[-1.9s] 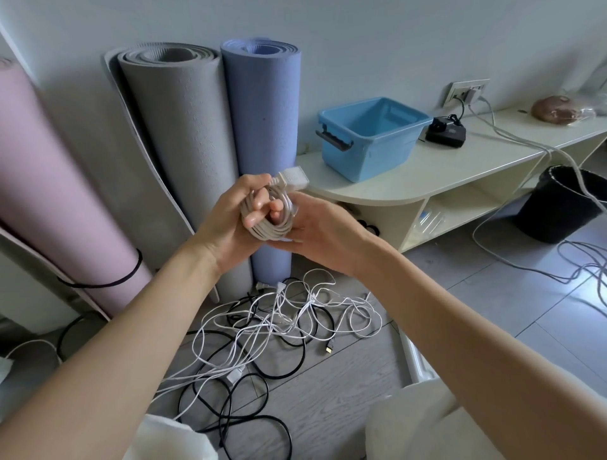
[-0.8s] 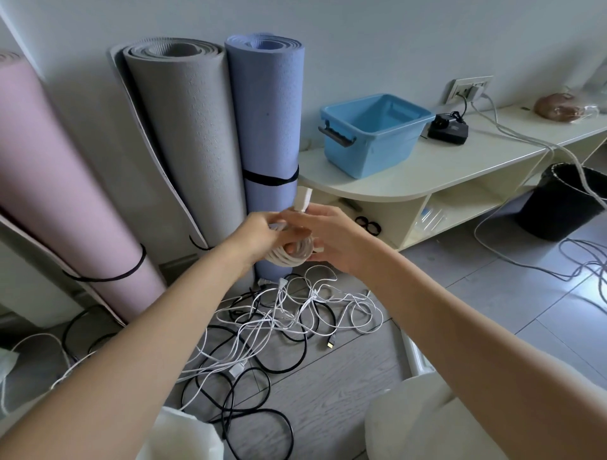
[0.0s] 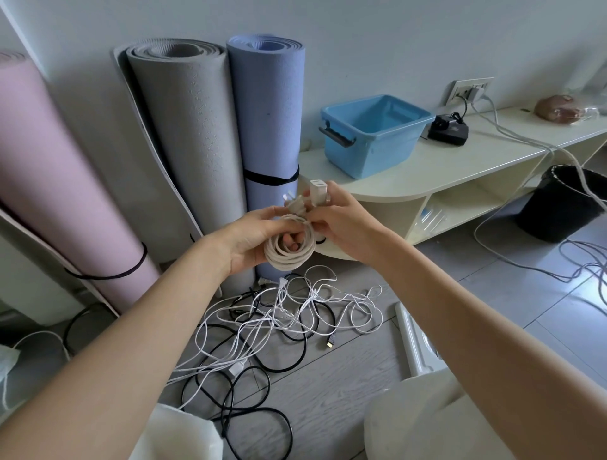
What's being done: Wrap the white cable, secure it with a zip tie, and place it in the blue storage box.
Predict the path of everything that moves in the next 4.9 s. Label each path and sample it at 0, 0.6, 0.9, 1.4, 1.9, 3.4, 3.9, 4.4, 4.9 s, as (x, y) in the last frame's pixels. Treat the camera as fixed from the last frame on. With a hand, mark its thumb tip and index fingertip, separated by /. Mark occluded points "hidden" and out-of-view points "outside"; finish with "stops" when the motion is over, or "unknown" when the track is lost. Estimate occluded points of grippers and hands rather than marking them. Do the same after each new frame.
white power cable with two-pin plug: (291, 239) (287, 218) (285, 230) (297, 230) (304, 266) (294, 229) (298, 242) (300, 237) (302, 239)
black strap cable tie: hidden hidden hidden hidden (335, 226) (309, 219) (311, 218) (311, 202) (315, 209)
left hand: (305, 227)/(305, 216) (293, 195)/(297, 193) (305, 206)/(310, 201) (305, 201)/(313, 195) (311, 244)/(306, 246) (301, 200)/(304, 203) (312, 219)/(309, 214) (309, 222)/(317, 201) (315, 226)/(312, 199)
right hand: (306, 219)/(304, 197) (302, 188)/(294, 190) (293, 228)/(281, 197) (298, 226)/(295, 192) (314, 244)/(317, 249) (310, 193)/(308, 188) (315, 184)/(318, 178) (311, 195)/(312, 187) (317, 212)/(308, 210)

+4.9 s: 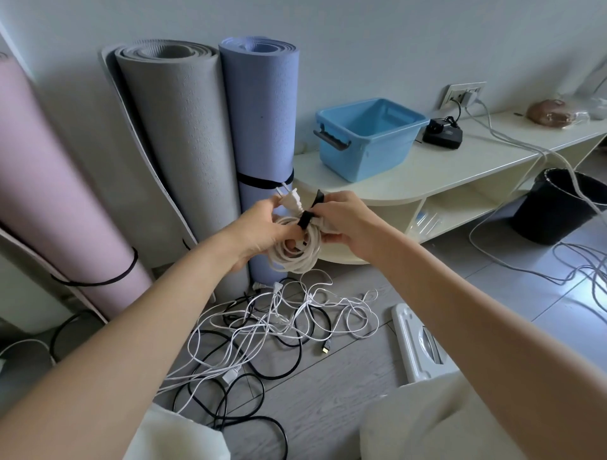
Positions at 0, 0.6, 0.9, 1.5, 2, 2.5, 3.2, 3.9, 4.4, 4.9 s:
white power cable with two-pin plug: (296, 244) (293, 250) (293, 252) (296, 246) (300, 258) (300, 246) (304, 258) (310, 242) (315, 242) (309, 253)
black strap cable tie: (309, 213) (305, 213) (302, 217) (303, 214) (303, 223) (308, 208) (318, 224) (322, 224) (324, 219) (312, 202)
left hand: (309, 231)/(306, 203) (306, 236)/(309, 233) (309, 230)/(311, 235) (304, 237)/(301, 224) (305, 238)/(307, 242) (308, 212)/(304, 216) (318, 242)/(316, 227) (317, 222)/(310, 207) (321, 232)/(321, 211) (320, 232)/(320, 231)
right hand: (312, 217)/(302, 215) (302, 213)/(300, 207) (300, 214)/(302, 211) (300, 211)/(298, 212) (297, 218)/(295, 216) (306, 196)/(306, 196) (309, 228)/(311, 230) (319, 221)/(311, 222) (317, 214)/(309, 209) (308, 212)/(314, 213)

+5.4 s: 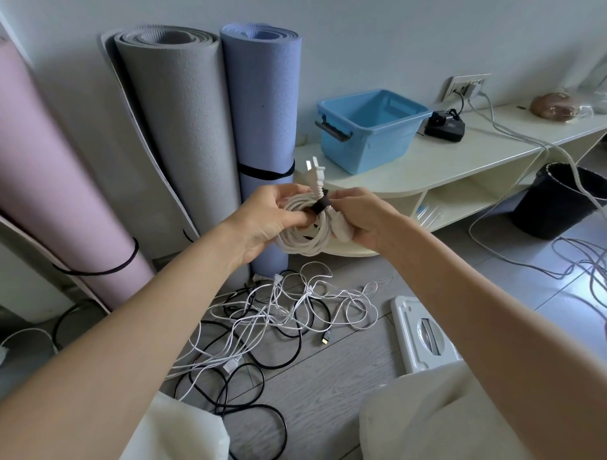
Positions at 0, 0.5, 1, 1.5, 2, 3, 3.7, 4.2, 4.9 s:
white power cable with two-pin plug: (307, 224) (316, 237) (306, 224) (308, 229) (302, 225) (305, 231) (300, 226) (304, 223) (313, 211)
black strap cable tie: (321, 204) (324, 205) (305, 200) (307, 219) (299, 205) (309, 207) (300, 202) (302, 200) (311, 190)
left hand: (312, 222)/(316, 193) (322, 223)/(329, 203) (309, 203)/(308, 195) (306, 206)/(305, 204) (299, 193)/(299, 199) (312, 209)/(310, 204) (302, 196)/(299, 199) (297, 185)/(304, 197) (308, 198)/(308, 189)
right hand: (318, 205)/(321, 204) (324, 208)/(327, 207) (299, 217)/(303, 189) (307, 214)/(300, 198) (303, 223)/(293, 186) (305, 205)/(306, 202) (296, 218)/(297, 188) (304, 207)/(295, 184) (309, 205)/(323, 175)

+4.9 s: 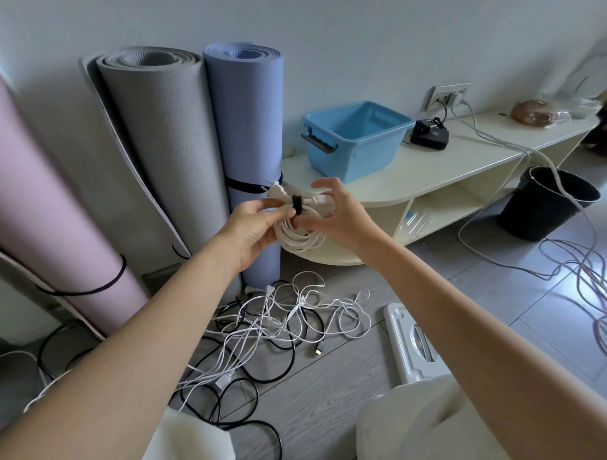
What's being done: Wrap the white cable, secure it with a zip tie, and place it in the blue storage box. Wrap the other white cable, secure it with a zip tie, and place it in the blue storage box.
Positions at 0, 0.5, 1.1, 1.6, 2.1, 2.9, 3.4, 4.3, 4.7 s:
white power cable with two-pin plug: (300, 224) (358, 117) hidden hidden hidden hidden hidden hidden hidden
black strap cable tie: (297, 204) (361, 103) hidden hidden hidden hidden hidden hidden hidden
white cable with chunky connector: (322, 309) (322, 309) (322, 309) (322, 307) (312, 291) (327, 206) (304, 240) (259, 232) (276, 251)
left hand: (294, 212)/(294, 202) (315, 157)/(319, 154) (312, 215)/(322, 213) (267, 297)/(278, 296) (289, 283)/(292, 271) (212, 263)/(212, 256) (294, 199)/(287, 231) (266, 184)/(271, 171) (291, 233)/(306, 251)
right hand: (296, 219)/(309, 188) (365, 102)/(375, 98) (345, 170)/(339, 175) (303, 331)/(303, 334) (291, 272)/(289, 274) (317, 139)/(318, 139) (290, 225)/(304, 221) (270, 254)/(260, 257) (311, 223)/(334, 226)

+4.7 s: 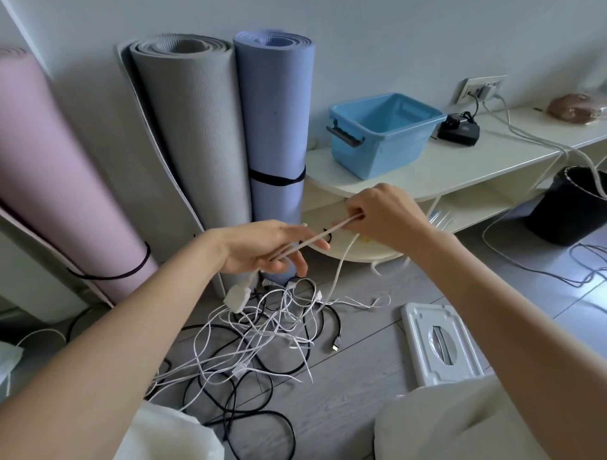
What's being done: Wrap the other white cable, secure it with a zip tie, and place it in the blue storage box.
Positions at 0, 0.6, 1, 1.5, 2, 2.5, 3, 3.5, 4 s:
white cable with chunky connector: (299, 247) (301, 231) (294, 231) (293, 232) (265, 239) (317, 246) (268, 221) (292, 252) (294, 218)
left hand: (318, 229)/(332, 248) (244, 225)/(231, 244) (301, 180)/(293, 201) (317, 178)/(364, 191) (261, 176)/(266, 177) (335, 194)/(379, 205) (271, 162)/(283, 160) (306, 208)/(341, 222) (292, 166)/(318, 173)
right hand: (338, 219)/(362, 224) (389, 151)/(403, 161) (305, 227)/(297, 193) (318, 195)/(320, 217) (299, 239)/(330, 247) (353, 183)/(372, 208) (305, 244)/(339, 245) (342, 176)/(392, 192) (294, 240)/(293, 249)

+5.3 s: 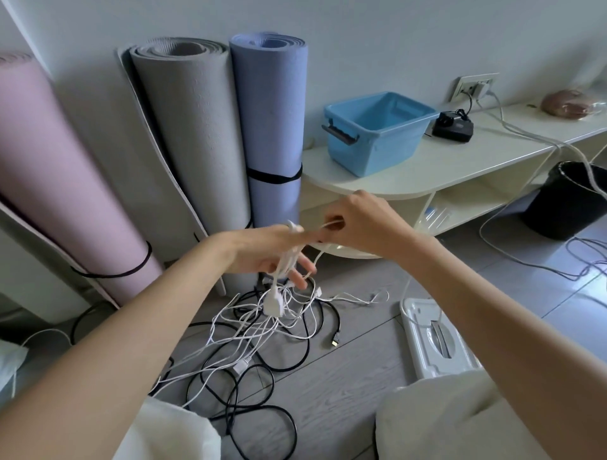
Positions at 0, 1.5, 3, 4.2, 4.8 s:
white cable with chunky connector: (288, 256) (305, 233) (296, 244) (318, 221) (297, 242)
left hand: (336, 234)/(322, 260) (320, 188)/(367, 199) (311, 204)/(333, 246) (335, 198)/(376, 186) (348, 239)/(332, 248)
right hand: (319, 227)/(335, 231) (339, 211)/(357, 226) (337, 211)/(341, 210) (347, 197)/(355, 207) (326, 235)/(334, 242)

